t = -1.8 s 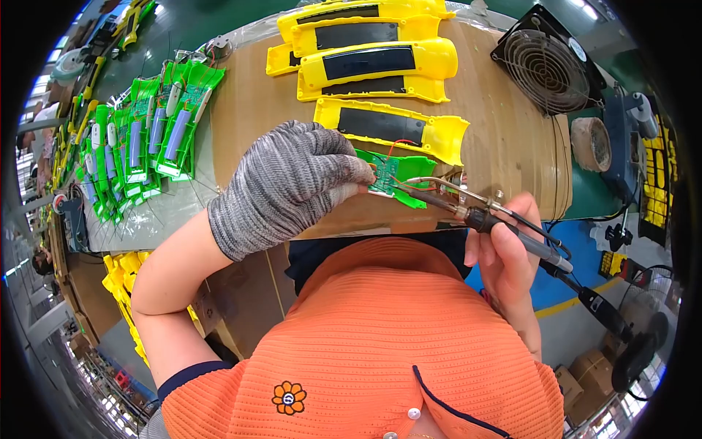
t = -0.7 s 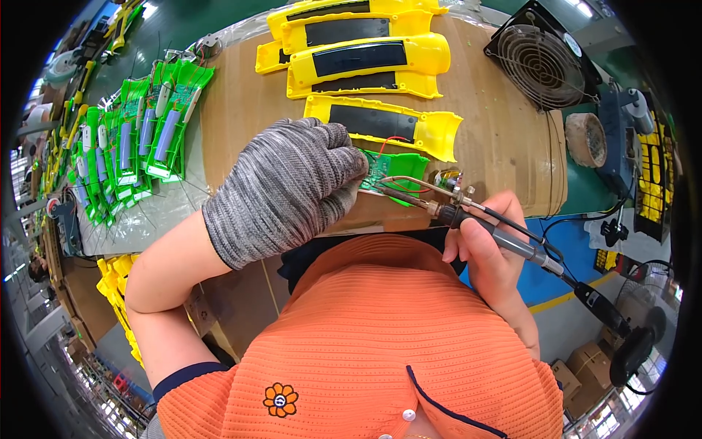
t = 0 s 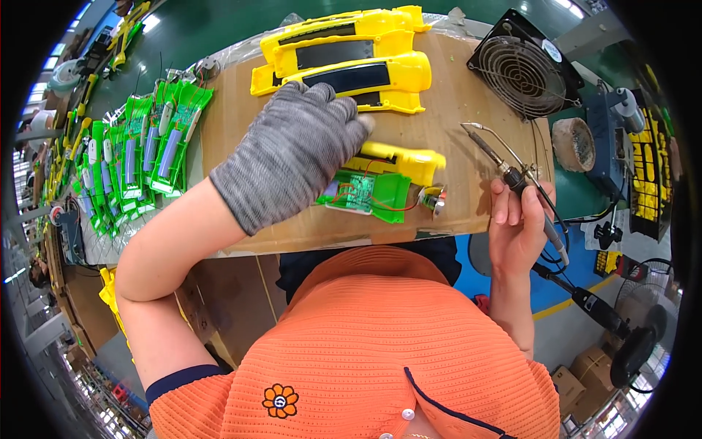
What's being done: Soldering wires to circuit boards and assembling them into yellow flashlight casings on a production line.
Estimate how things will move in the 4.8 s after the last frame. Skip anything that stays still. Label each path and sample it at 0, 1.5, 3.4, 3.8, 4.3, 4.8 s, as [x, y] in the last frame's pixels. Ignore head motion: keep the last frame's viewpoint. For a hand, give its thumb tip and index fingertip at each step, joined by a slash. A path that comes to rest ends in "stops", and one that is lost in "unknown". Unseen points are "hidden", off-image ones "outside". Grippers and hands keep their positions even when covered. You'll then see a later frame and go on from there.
soldering iron with solder feeder: [516, 181] [525, 184] [454, 208] [447, 209] [438, 213] [437, 212]
yellow casing with solar panel: [378, 157] [193, 34] stops
yellow casing with solar panel: [353, 77] [376, 139] [362, 149] stops
green casing with circuit board: [179, 138] [179, 138] [362, 205] stops
left hand: [331, 160]/[359, 122] [333, 156]/[365, 128] [338, 219]/[348, 210] [339, 210]/[341, 196] stops
right hand: [530, 189]/[530, 194] [538, 191]/[538, 197] [473, 209]/[479, 198] [465, 209]/[474, 198] [454, 215]/[468, 204] [452, 215]/[467, 203]

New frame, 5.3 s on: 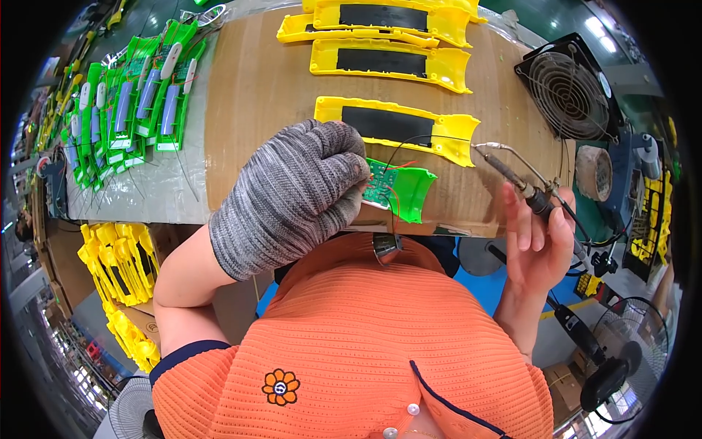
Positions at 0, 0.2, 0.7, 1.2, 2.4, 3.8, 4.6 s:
soldering iron with solder feeder: [537, 201] [544, 195] [534, 184] [495, 159] [480, 175] [518, 190] [534, 191]
yellow casing with solar panel: [394, 126] [394, 126] [407, 132] [429, 153] [438, 160] [448, 164] [433, 148]
left hand: [356, 192]/[363, 174] [359, 193]/[367, 174] [407, 123]/[427, 113] [371, 129]/[379, 121] [378, 137]/[383, 131] [399, 180]/[404, 161] [425, 152]/[426, 142]
right hand: [558, 208]/[556, 206] [563, 204]/[560, 206] [552, 189]/[550, 187] [512, 164]/[520, 159] [497, 177]/[509, 174] [534, 200]/[536, 198] [552, 195]/[557, 193]

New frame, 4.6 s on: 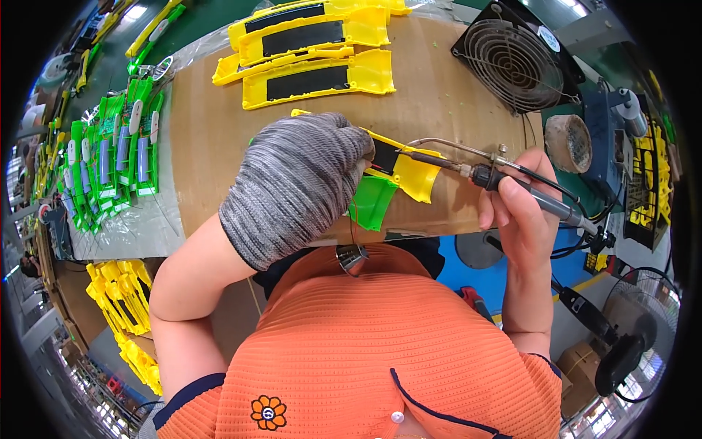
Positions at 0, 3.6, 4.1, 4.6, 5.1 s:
soldering iron with solder feeder: [487, 178] [475, 141] [484, 145] [480, 145] [494, 149]
yellow casing with solar panel: [375, 154] [365, 140] [352, 132] [332, 129] [332, 129]
left hand: [361, 160]/[362, 150] [350, 142]/[342, 133] [332, 140]/[322, 131] [349, 269]/[371, 248] [241, 193]/[274, 173]
right hand: [508, 177]/[516, 175] [506, 144]/[494, 169] [509, 146]/[505, 172] [503, 152]/[504, 165] [513, 155]/[514, 176]

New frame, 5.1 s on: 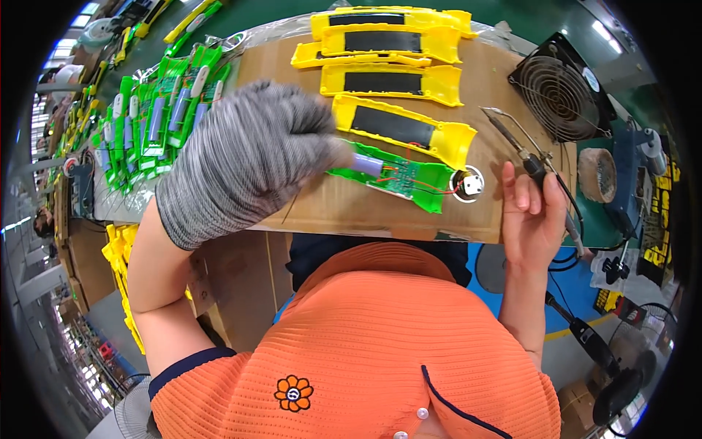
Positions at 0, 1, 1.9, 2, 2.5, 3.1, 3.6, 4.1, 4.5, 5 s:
soldering iron with solder feeder: [534, 168] [482, 224] [470, 226] [487, 224] [534, 186] [539, 189] [539, 193] [539, 185] [537, 184] [545, 186]
yellow casing with solar panel: [399, 128] [399, 128] [399, 128] [399, 128] [401, 137] outside outside stops
green casing with circuit board: [391, 175] [407, 179] [408, 180] [408, 180] [390, 179] outside outside stops
green casing with circuit board: [188, 100] [188, 100] [188, 100] [188, 100] [188, 100] [188, 100] [188, 100] [171, 94] [176, 89] [364, 160]
left hand: [312, 169]/[350, 155] [372, 183]/[384, 173] [368, 182]/[383, 170] [368, 182]/[383, 170] [371, 134]/[394, 108] [308, 6]/outside [350, 65]/[363, 48] [197, 101]/[182, 95] [200, 106]/[182, 94] [326, 177]/[348, 147]
right hand: [550, 175]/[549, 194] [499, 230]/[509, 223] [483, 233]/[497, 231] [500, 231]/[510, 227] [550, 192]/[549, 211] [554, 198]/[552, 210] [552, 200]/[550, 210] [553, 192]/[551, 212] [551, 191]/[548, 202] [559, 194]/[556, 201]

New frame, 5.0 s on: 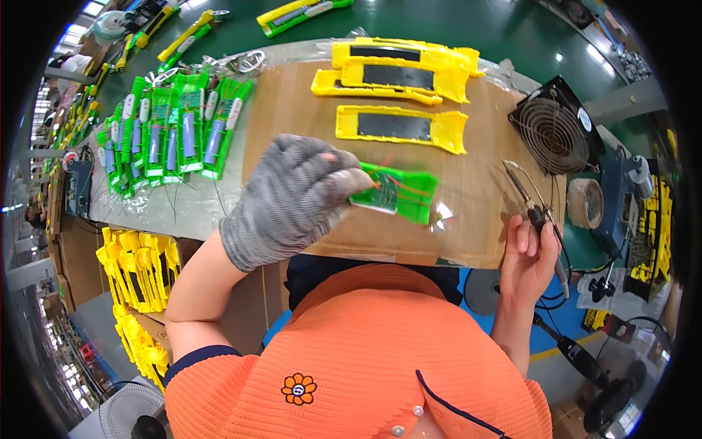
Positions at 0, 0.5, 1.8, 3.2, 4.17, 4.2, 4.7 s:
soldering iron with solder feeder: [537, 217] [547, 259] [455, 232] [522, 222] [498, 196] [499, 202] [481, 211]
green casing with circuit board: [381, 190] [395, 203] [393, 204] [380, 199] [392, 210] [399, 215] [399, 215]
yellow casing with solar panel: [399, 126] [399, 126] [399, 126] [403, 124] [437, 188] [439, 193] [444, 195]
left hand: [342, 203]/[368, 178] [389, 186]/[387, 174] [370, 197]/[372, 193] [366, 134]/[383, 123] [384, 167]/[397, 163] [389, 171]/[404, 169] [391, 180]/[399, 174]
right hand: [550, 225]/[547, 231] [561, 268]/[558, 262] [470, 240]/[481, 234] [539, 226]/[537, 232] [512, 197]/[516, 195] [514, 205]/[518, 202] [497, 212]/[505, 209]

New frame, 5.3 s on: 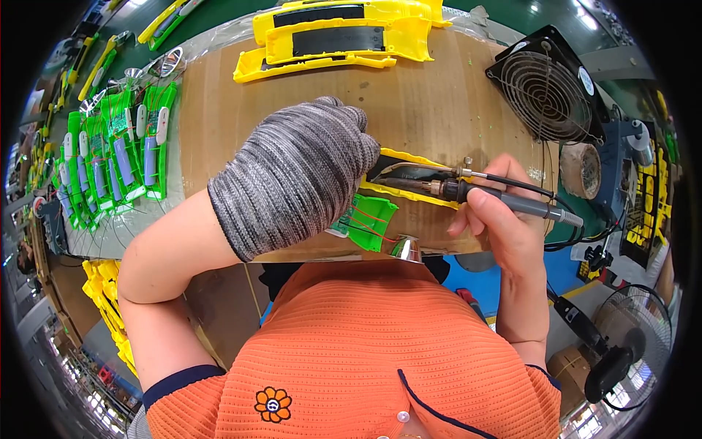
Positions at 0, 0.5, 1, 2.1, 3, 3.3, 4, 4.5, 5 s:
soldering iron with solder feeder: [455, 191] [452, 191] [488, 190] [507, 201] [503, 207] [514, 218] [512, 218] [498, 211] [498, 213]
yellow casing with solar panel: [411, 177] [412, 178] [416, 179] [416, 179] [416, 176] [425, 176] stops
left hand: [344, 167]/[351, 158] [348, 166]/[352, 159] [346, 167]/[352, 159] [342, 207]/[358, 201] [402, 195]/[406, 184] [404, 187]/[401, 178] [409, 189]/[410, 179] [406, 187]/[403, 178] [415, 186]/[406, 180]
right hand: [473, 194]/[483, 189] [469, 194]/[482, 188] [506, 195]/[510, 188] [524, 204]/[523, 207] [522, 215]/[516, 213] [530, 222]/[533, 218] [529, 224]/[532, 215] [512, 217]/[519, 210] [513, 219]/[520, 214]

